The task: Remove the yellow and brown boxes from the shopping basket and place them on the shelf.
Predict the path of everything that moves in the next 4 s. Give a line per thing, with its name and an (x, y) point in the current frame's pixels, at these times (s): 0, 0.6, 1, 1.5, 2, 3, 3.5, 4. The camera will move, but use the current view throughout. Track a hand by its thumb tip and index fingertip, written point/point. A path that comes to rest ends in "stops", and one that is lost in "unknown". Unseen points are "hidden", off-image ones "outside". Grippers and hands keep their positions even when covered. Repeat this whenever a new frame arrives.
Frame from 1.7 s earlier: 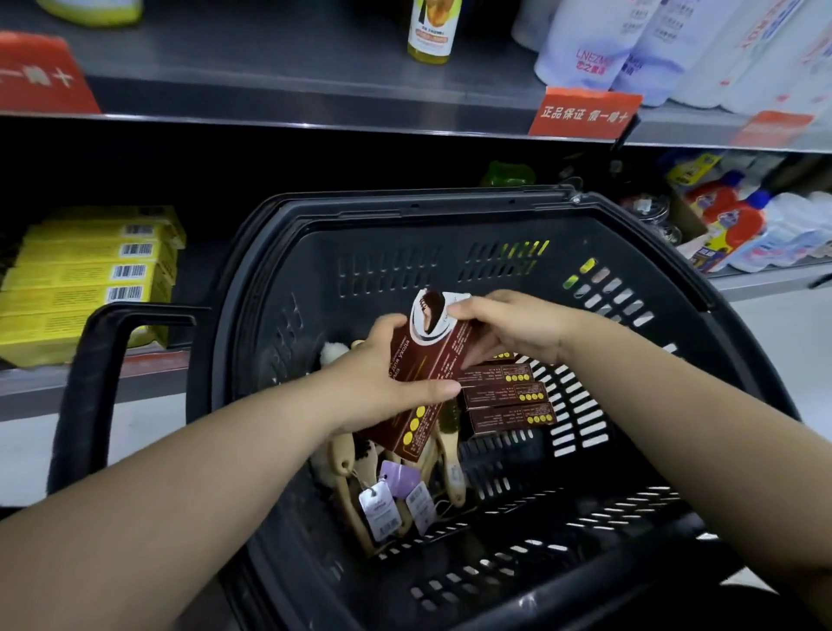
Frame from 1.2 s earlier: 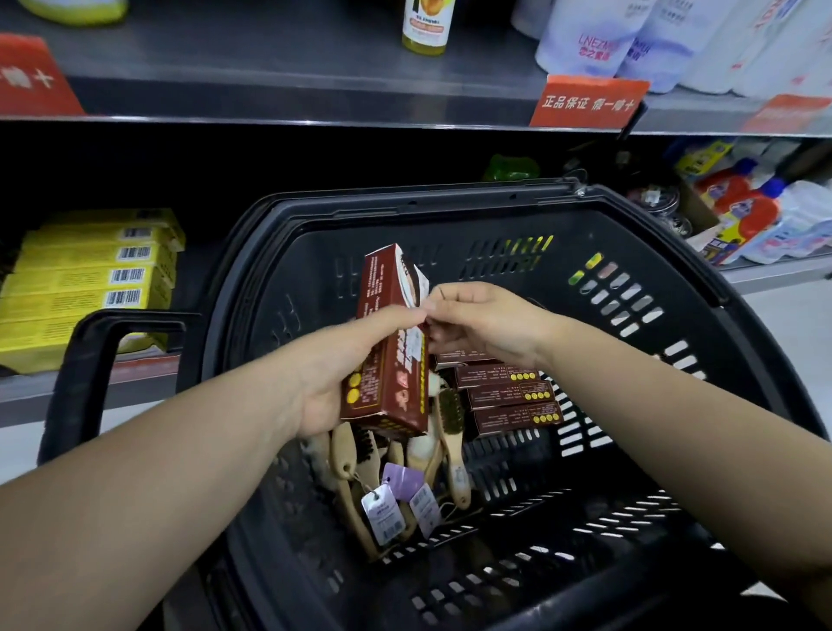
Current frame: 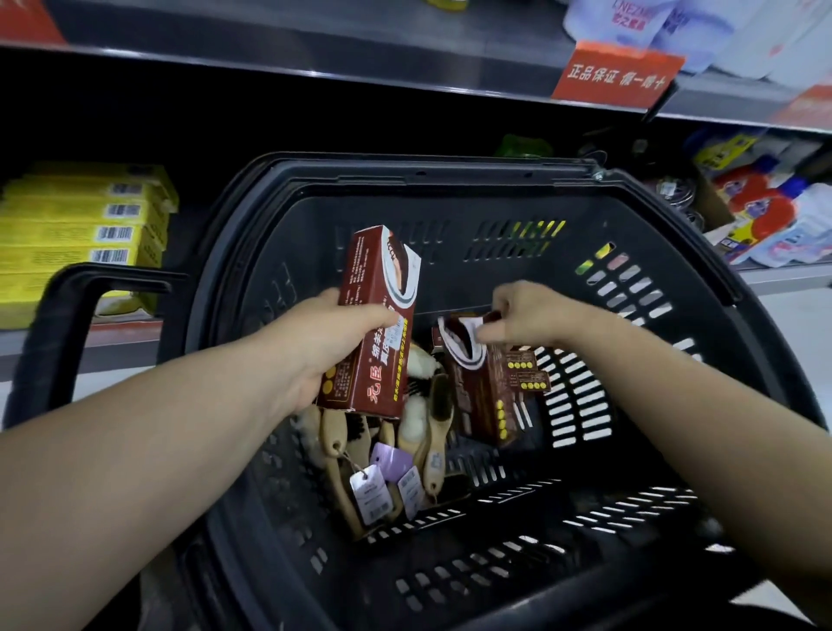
brown shoe polish box: (373, 323) (389, 308) (376, 304) (356, 305) (377, 309) (403, 282) (377, 297) (392, 300)
brown shoe polish box: (478, 377) (444, 345) (417, 332) (406, 333) (421, 340) (453, 306) (431, 338) (428, 350)
brown shoe polish box: (526, 381) (526, 381) (526, 381) (526, 381) (508, 379) (512, 353) (513, 448) (513, 448)
left hand: (400, 314)/(386, 300) (421, 304)/(396, 274) (458, 328)/(391, 284) (417, 318)/(367, 297) (433, 326)/(383, 301) (480, 290)/(413, 271) (448, 322)/(383, 296) (446, 345)/(392, 303)
right hand: (474, 337)/(493, 328) (431, 261)/(441, 294) (422, 217)/(449, 254) (478, 337)/(484, 333) (501, 397)/(479, 360) (503, 261)/(510, 282) (491, 292)/(492, 293) (530, 448)/(482, 403)

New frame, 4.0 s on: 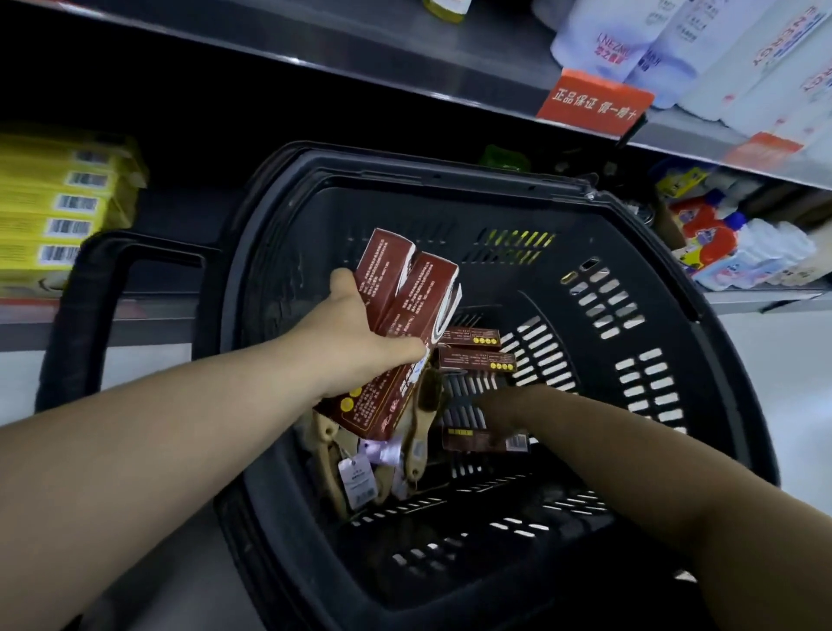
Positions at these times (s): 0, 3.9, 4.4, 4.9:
brown shoe polish box: (374, 293) hidden hidden outside
brown shoe polish box: (407, 345) hidden (73, 190) (193, 202)
right hand: (493, 445)/(450, 400) (122, 243)/(156, 175) (66, 155)/(89, 156) (200, 185)/(217, 158)

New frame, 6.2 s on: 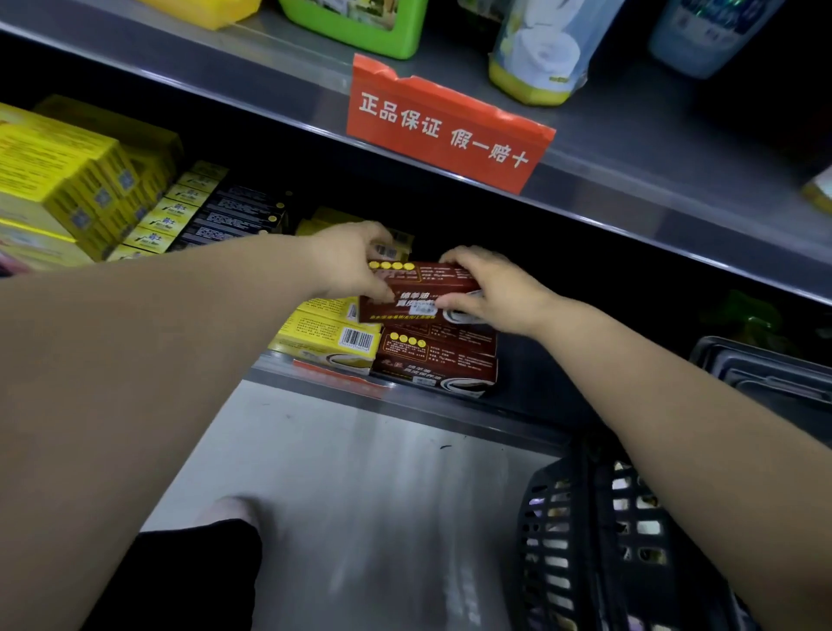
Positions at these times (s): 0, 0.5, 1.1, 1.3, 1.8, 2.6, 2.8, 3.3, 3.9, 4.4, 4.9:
brown shoe polish box: (419, 293) (438, 310) stops
brown shoe polish box: hidden hidden hidden hidden (806, 598) (709, 551) (739, 552) (734, 494) (754, 508) outside (787, 566)
brown shoe polish box: hidden hidden hidden hidden (727, 525) (727, 525) (727, 525) (709, 509) (740, 538) outside outside
left hand: (397, 299)/(392, 243) (366, 314)/(367, 294) (423, 303)/(425, 288) (541, 354)/(545, 346) outside/(823, 569) (752, 537)/(753, 534) (770, 506)/(735, 465) (805, 515)/(739, 474) (810, 501)/(775, 508) outside outside/(766, 486)
right hand: (433, 299)/(436, 261) (462, 321)/(450, 291) (468, 311)/(476, 282) (553, 316)/(546, 298) (775, 553)/(755, 541) (713, 539)/(717, 515) (762, 500)/(775, 520) (708, 508)/(709, 496) (715, 516)/(727, 490) outside outside

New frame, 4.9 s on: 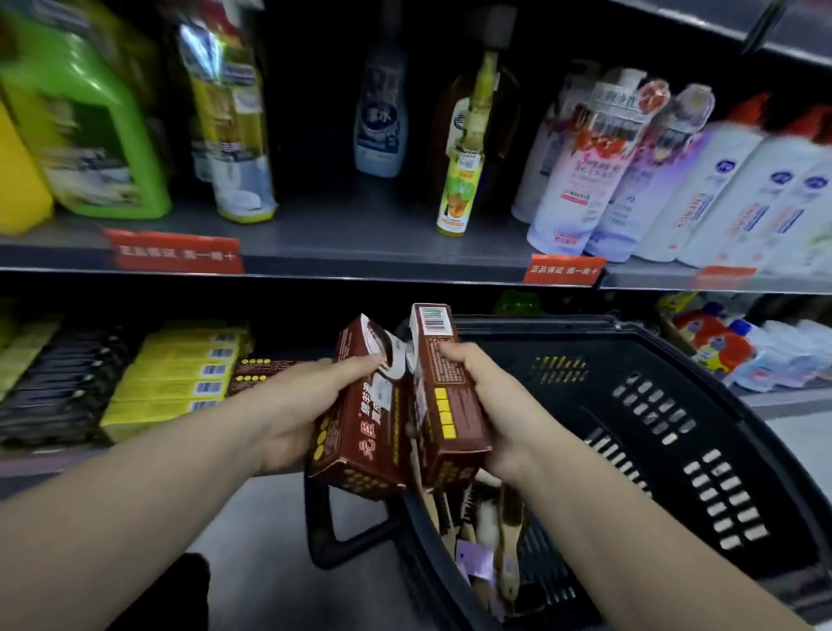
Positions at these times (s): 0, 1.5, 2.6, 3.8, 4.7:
brown shoe polish box: (365, 407) (176, 368) (155, 396) (232, 388) (283, 337)
brown shoe polish box: (446, 394) (239, 348) (297, 326) (281, 351) (281, 351)
left hand: (388, 362)/(389, 382) (195, 327)/(195, 350) (190, 370)/(169, 367) (207, 384)/(188, 347) (222, 373)/(219, 365)
right hand: (427, 352)/(407, 372) (238, 335)/(234, 339) (292, 315)/(317, 304) (241, 381)/(257, 369) (298, 344)/(296, 325)

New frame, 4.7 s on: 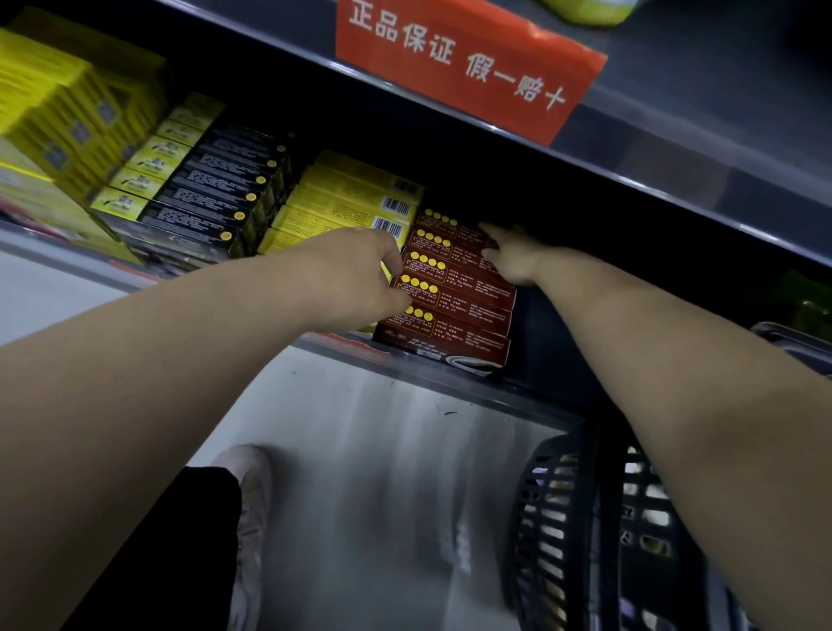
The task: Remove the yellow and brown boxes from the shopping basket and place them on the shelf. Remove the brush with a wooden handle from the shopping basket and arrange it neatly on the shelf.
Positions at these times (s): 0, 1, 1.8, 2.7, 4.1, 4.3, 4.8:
brown shoe polish box: (462, 229) (484, 242) stops
left hand: (416, 293)/(407, 271) outside outside outside outside outside outside
right hand: (480, 247)/(481, 217) (818, 559)/(797, 544) (610, 523)/(610, 513) (706, 519)/(676, 535) outside outside outside

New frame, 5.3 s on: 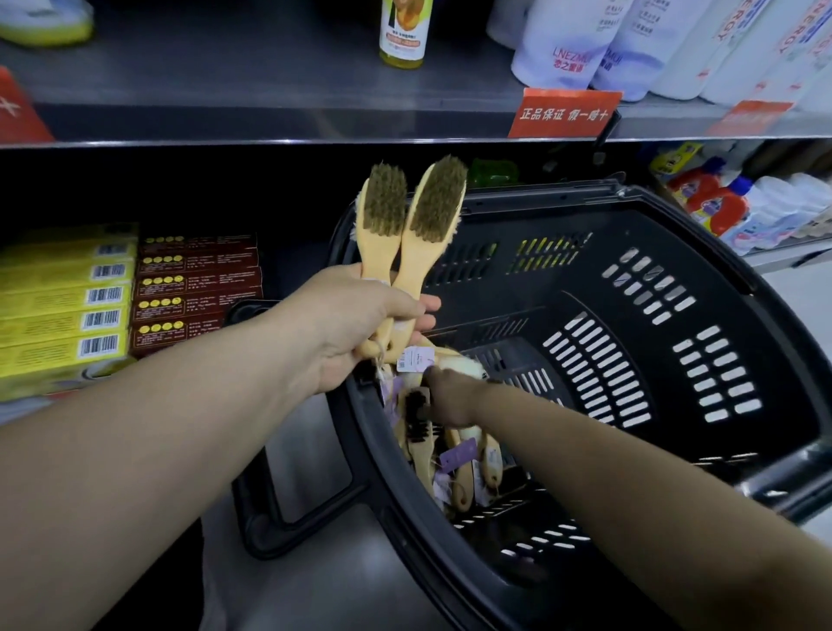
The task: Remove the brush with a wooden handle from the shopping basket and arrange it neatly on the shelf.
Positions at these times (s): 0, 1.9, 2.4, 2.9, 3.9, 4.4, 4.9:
wooden brush with olive and white bristles: (378, 250) (359, 247) (326, 232) (322, 230) (86, 291) (153, 279) (63, 273)
wooden brush with olive and white bristles: (421, 250) (403, 239) (370, 219) (369, 224) (144, 275) (205, 269) (119, 265)
wooden brush with black bristles: hidden (455, 257) (418, 243) (415, 241) (204, 289) (256, 289) (167, 291)
wooden brush with black bristles: (420, 440) (420, 440) (418, 433) (421, 360) (161, 272) (353, 296) (266, 271)
black plastic shopping basket: (572, 397) (572, 397) (572, 397) (572, 397) (572, 397) (642, 355) (565, 322)
left hand: (421, 310)/(423, 286) (465, 317)/(448, 297) (429, 299)/(423, 301) (425, 275)/(418, 279) (216, 305)/(200, 302) (267, 306)/(249, 302) (176, 302)/(161, 308)
right hand: (418, 394)/(427, 378) (455, 260)/(431, 273) (416, 400)/(444, 379) (446, 306)/(437, 310) (272, 213)/(251, 240) (402, 245)/(376, 275) (295, 273)/(302, 268)

